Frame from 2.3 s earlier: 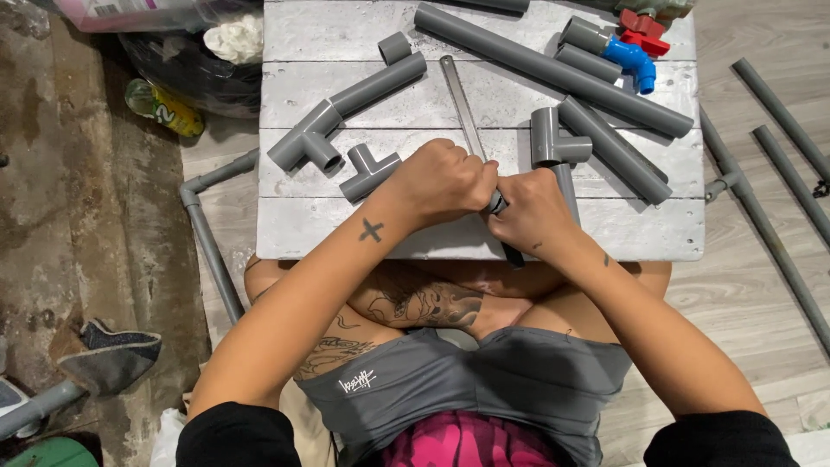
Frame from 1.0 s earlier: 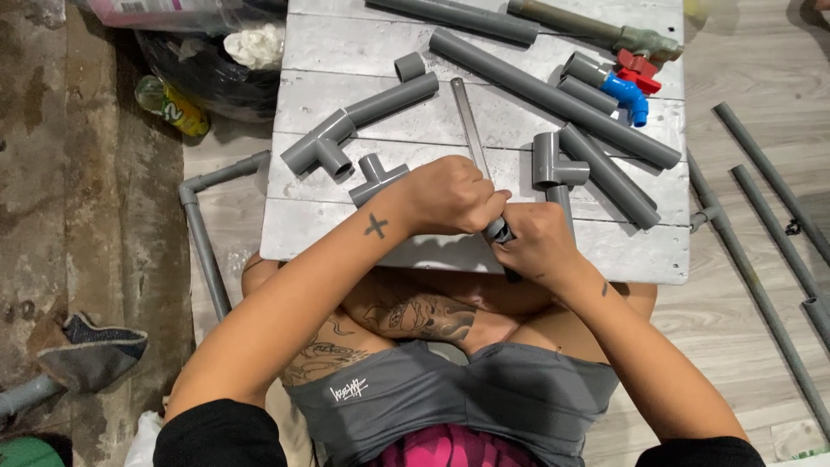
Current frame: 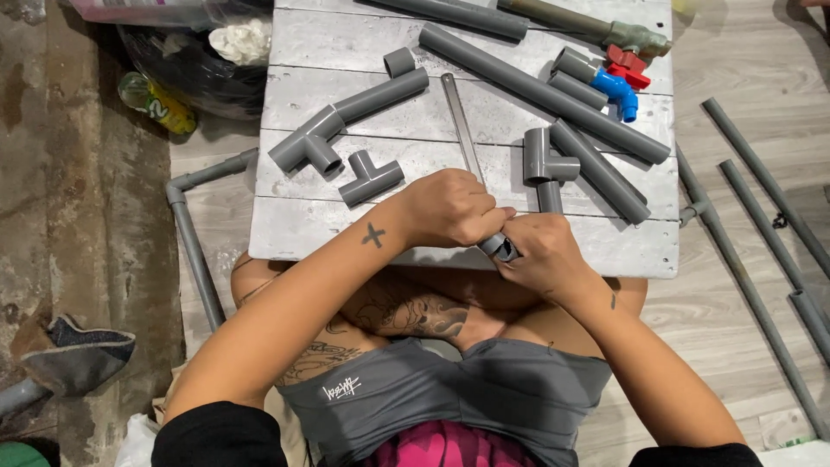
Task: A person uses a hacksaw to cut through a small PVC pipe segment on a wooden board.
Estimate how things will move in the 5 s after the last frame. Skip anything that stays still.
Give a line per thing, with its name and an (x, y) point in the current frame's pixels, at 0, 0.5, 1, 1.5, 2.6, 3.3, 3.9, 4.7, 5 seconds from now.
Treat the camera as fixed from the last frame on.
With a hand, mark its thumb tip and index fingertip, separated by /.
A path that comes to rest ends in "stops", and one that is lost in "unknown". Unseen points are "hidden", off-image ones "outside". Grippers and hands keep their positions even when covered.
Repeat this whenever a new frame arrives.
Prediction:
hacksaw blade with black handle: (477, 171) (477, 171) (477, 171) (477, 171) (487, 176) (473, 190) (467, 195) (456, 183) (475, 240)
short gray PVC pipe segment with notch: (499, 246) (504, 229) (500, 240) (496, 248) (441, 214) (463, 210) (459, 205) (461, 205) (457, 196)
left hand: (508, 203)/(482, 216) (480, 196)/(479, 202) (482, 218)/(476, 221) (478, 225)/(474, 229) (429, 232)/(428, 207) (462, 218)/(446, 203) (458, 213)/(445, 197) (460, 214)/(446, 198) (459, 206)/(443, 193)
right hand: (494, 233)/(517, 253) (507, 237)/(530, 253) (511, 246)/(533, 256) (511, 258)/(534, 263) (502, 238)/(513, 214) (501, 266)/(487, 236) (487, 275)/(484, 253) (481, 276)/(486, 279) (509, 332)/(504, 333)

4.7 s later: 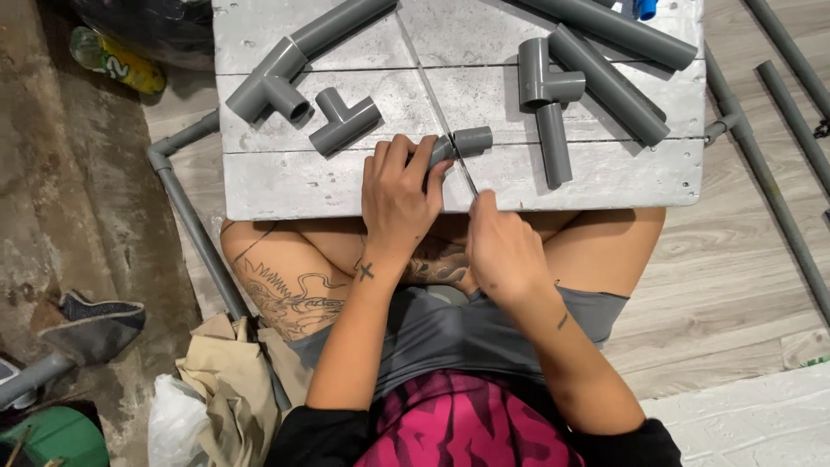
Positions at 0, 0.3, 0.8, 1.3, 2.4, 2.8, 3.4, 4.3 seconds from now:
hacksaw blade with black handle: (441, 119) (467, 185) (459, 162) (447, 137) (473, 171) (504, 210) (495, 223) (460, 151)
left hand: (449, 156)/(434, 138) (447, 147)/(429, 133) (449, 151)/(431, 139) (449, 153)/(431, 141) (462, 165)/(448, 149) (461, 159)/(451, 138) (460, 154)/(441, 141) (459, 155)/(439, 141)
right hand: (477, 223)/(483, 226) (508, 281)/(503, 281) (495, 258)/(494, 254) (485, 221)/(487, 234) (503, 235)/(500, 235) (538, 297)/(538, 290) (529, 298)/(524, 284) (496, 236)/(497, 236)

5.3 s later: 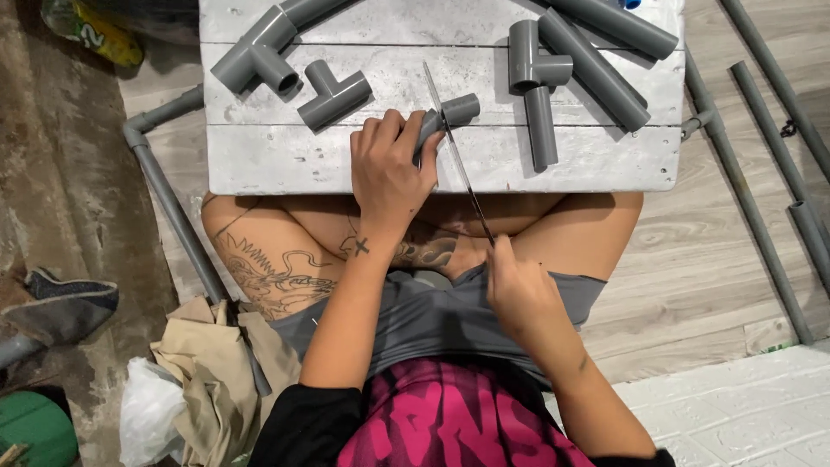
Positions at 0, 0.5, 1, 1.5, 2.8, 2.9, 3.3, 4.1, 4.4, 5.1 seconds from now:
hacksaw blade with black handle: (467, 182) (452, 142) (440, 111) (457, 148) (452, 160) (447, 153) (466, 206) (469, 193) (439, 120) (449, 145)
right hand: (497, 259)/(498, 250) (480, 232)/(483, 228) (478, 209)/(478, 212) (486, 233)/(491, 234) (481, 249)/(477, 237) (476, 243)/(476, 247) (496, 290)/(495, 267) (493, 272)/(497, 248) (466, 207)/(471, 218) (476, 213)/(479, 231)

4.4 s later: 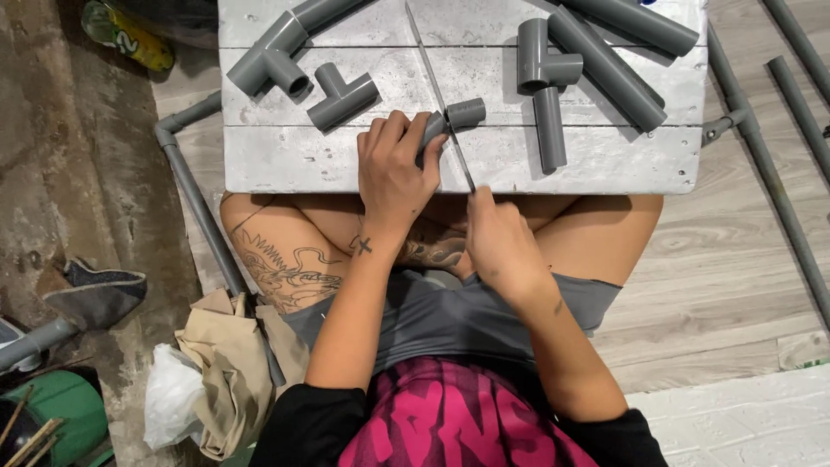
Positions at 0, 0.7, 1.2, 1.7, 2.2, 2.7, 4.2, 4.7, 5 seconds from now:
hacksaw blade with black handle: (447, 122) (458, 147) (449, 111) (478, 195) (475, 190) (449, 113) (468, 165) (451, 120) (488, 215)
right hand: (472, 209)/(479, 220) (482, 216)/(487, 234) (466, 255)/(481, 215) (497, 275)/(497, 256) (498, 280)/(497, 269) (471, 193)/(481, 212) (491, 248)/(494, 237) (477, 197)/(481, 204) (502, 287)/(510, 286)

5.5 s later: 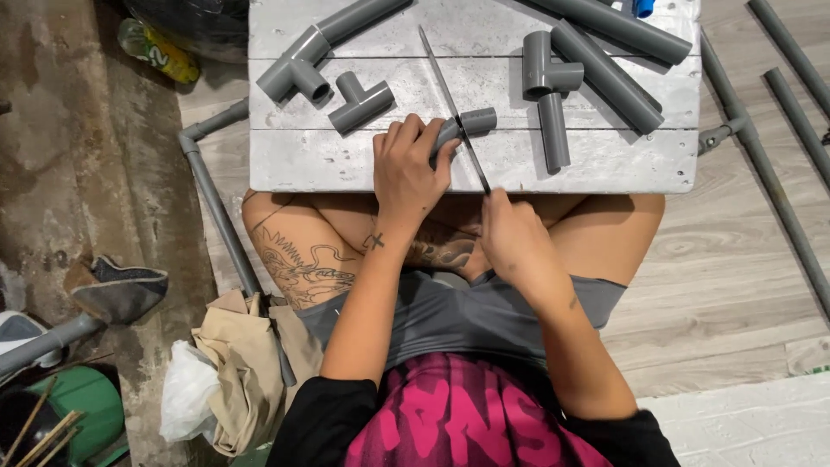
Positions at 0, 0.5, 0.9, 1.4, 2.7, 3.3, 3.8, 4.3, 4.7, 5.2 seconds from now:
hacksaw blade with black handle: (467, 143) (470, 145) (511, 235) (468, 153) (535, 233) (563, 177) (491, 182) (487, 186) (481, 182) (480, 179)
short gray PVC pipe segment with notch: (458, 126) (459, 127) (457, 125) (456, 124) (449, 121) (443, 134) (449, 136) stops
left hand: (459, 137)/(443, 126) (461, 139)/(443, 125) (451, 139)/(440, 122) (457, 137)/(439, 125) (445, 139)/(433, 120) (428, 129)/(426, 128) (450, 143)/(435, 130) (452, 143)/(432, 134) (451, 141)/(433, 137) (454, 146)/(437, 127)
right hand: (485, 210)/(496, 222) (488, 209)/(501, 224) (531, 300)/(536, 292) (492, 224)/(498, 230) (565, 289)/(574, 294) (602, 261)/(576, 259) (529, 247)/(519, 241) (519, 247)/(516, 248) (509, 250)/(514, 259) (510, 247)/(512, 251)

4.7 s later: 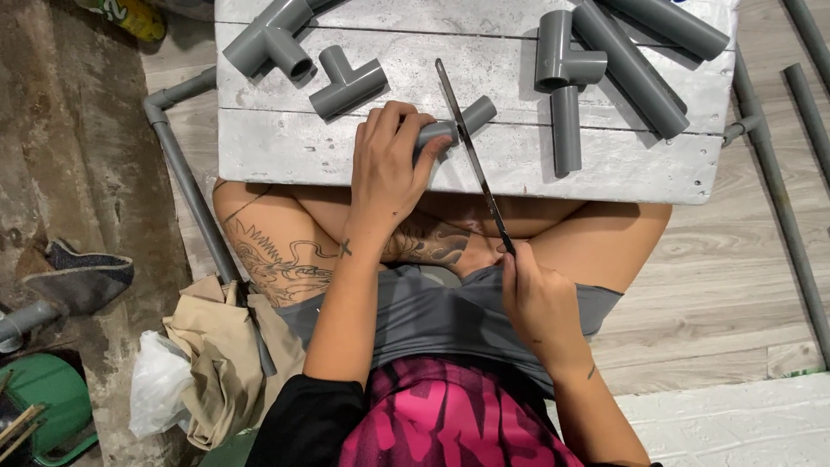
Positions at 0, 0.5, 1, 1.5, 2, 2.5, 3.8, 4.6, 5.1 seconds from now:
hacksaw blade with black handle: (481, 176) (480, 173) (462, 124) (476, 152) (491, 200) (482, 129) (488, 165) (523, 173) (498, 178)
short gray PVC pipe segment with notch: (456, 127) (457, 124) (460, 127) (461, 131) (465, 135) (480, 159) (472, 131) (460, 135) (461, 128)
left hand: (453, 134)/(431, 125) (455, 138)/(436, 114) (457, 141)/(442, 118) (458, 143)/(447, 120) (459, 148)/(450, 126) (470, 164)/(468, 142) (465, 143)/(451, 124) (453, 151)/(449, 130) (455, 143)/(444, 124)
right hand: (507, 255)/(510, 264) (508, 252)/(509, 255) (490, 214)/(497, 223) (496, 238)/(503, 247) (504, 277)/(511, 276) (490, 211)/(498, 225) (505, 245)/(511, 260) (544, 254)/(551, 249) (523, 250)/(527, 232)

